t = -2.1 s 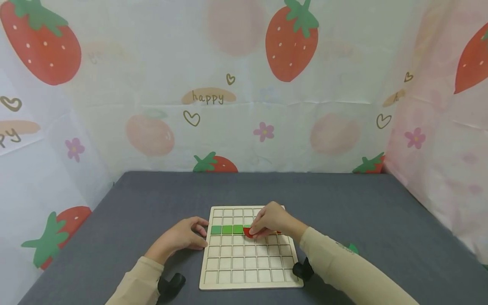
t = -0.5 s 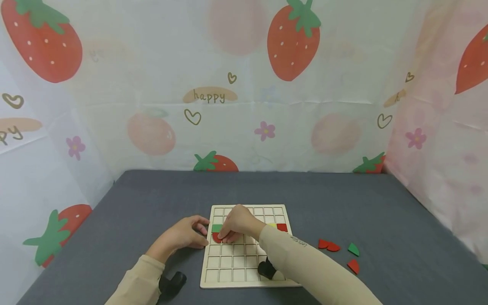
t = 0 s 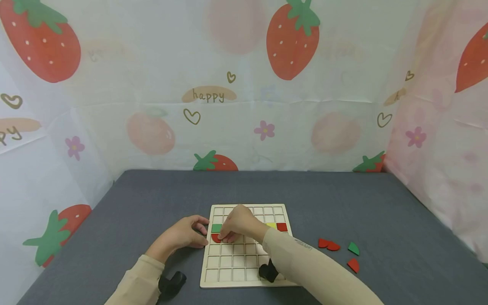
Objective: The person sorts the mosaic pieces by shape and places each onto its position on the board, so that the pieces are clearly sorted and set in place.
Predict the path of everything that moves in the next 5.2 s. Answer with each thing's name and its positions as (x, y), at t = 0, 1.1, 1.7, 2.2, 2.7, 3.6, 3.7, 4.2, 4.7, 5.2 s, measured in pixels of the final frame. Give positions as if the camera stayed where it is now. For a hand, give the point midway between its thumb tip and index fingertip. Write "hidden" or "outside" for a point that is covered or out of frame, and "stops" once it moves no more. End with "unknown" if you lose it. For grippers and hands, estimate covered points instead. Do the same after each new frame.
red quarter-circle mosaic piece: (323, 243) (323, 243) (323, 243) (323, 243) (324, 246) (320, 243) (315, 242) (284, 233) (261, 229) (246, 228)
right hand: (219, 229) (285, 218) (306, 226) (311, 232) (315, 238) (314, 235) (310, 234) (281, 227) (260, 222) (245, 222)

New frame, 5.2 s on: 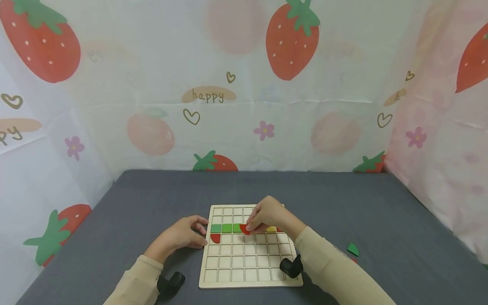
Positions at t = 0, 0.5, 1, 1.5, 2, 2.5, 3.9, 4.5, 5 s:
red quarter-circle mosaic piece: (245, 229) (230, 234) (226, 237) stops
right hand: (244, 222) (231, 227) (227, 229) (228, 230) (242, 217) (265, 213) (316, 231) (330, 242) (331, 246)

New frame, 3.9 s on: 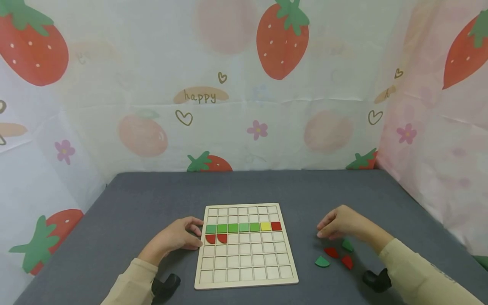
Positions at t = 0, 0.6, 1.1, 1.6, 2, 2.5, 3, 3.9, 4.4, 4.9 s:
red quarter-circle mosaic piece: (332, 252) (332, 252) (332, 252) (330, 252) (310, 241) (275, 235) (258, 234) (235, 237) stops
right hand: (310, 228) (324, 240) (325, 243) (324, 243) (304, 234) (272, 227) (256, 225) (234, 228) (235, 229) (238, 223)

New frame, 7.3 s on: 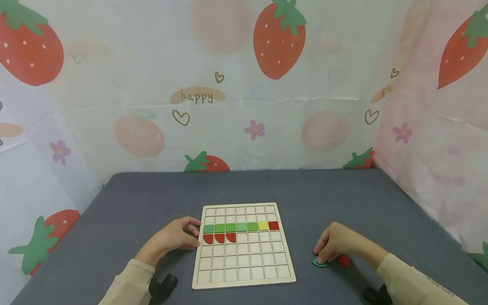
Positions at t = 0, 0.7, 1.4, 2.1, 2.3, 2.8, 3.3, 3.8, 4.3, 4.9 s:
green quarter-circle mosaic piece: (319, 263) (318, 263) (283, 246) (258, 242) (251, 239) (243, 237) stops
right hand: (309, 252) (312, 255) (279, 236) (256, 232) (249, 229) (242, 228) (242, 228) (243, 228) (264, 221) (295, 219)

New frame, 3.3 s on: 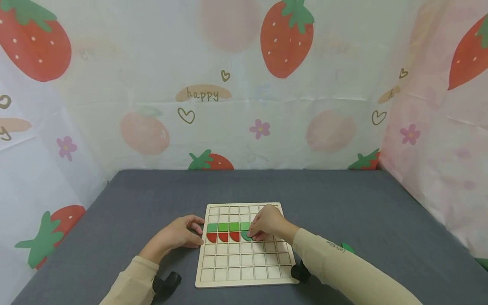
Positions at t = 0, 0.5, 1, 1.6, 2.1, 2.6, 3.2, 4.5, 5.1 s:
green quarter-circle mosaic piece: (348, 247) (348, 247) (348, 247) (348, 247) (348, 247) (348, 247) (347, 248) (318, 235) (302, 229)
right hand: (246, 228) (247, 227) (268, 221) (299, 220) (321, 224) (333, 234) (334, 239) (308, 227) (293, 222)

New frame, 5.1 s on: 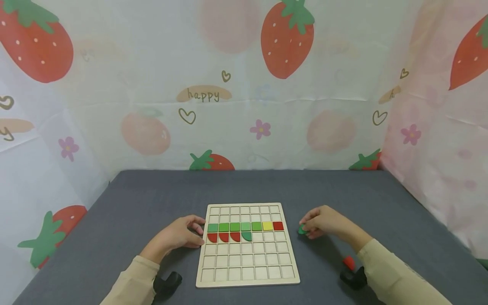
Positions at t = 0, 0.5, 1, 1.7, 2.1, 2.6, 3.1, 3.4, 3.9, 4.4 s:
green quarter-circle mosaic piece: (303, 230) (286, 229) (267, 233) (258, 235) stops
right hand: (293, 222) (279, 221) (265, 225) (256, 227) (256, 228) (256, 228) (266, 221) (284, 221) (309, 230) (331, 242)

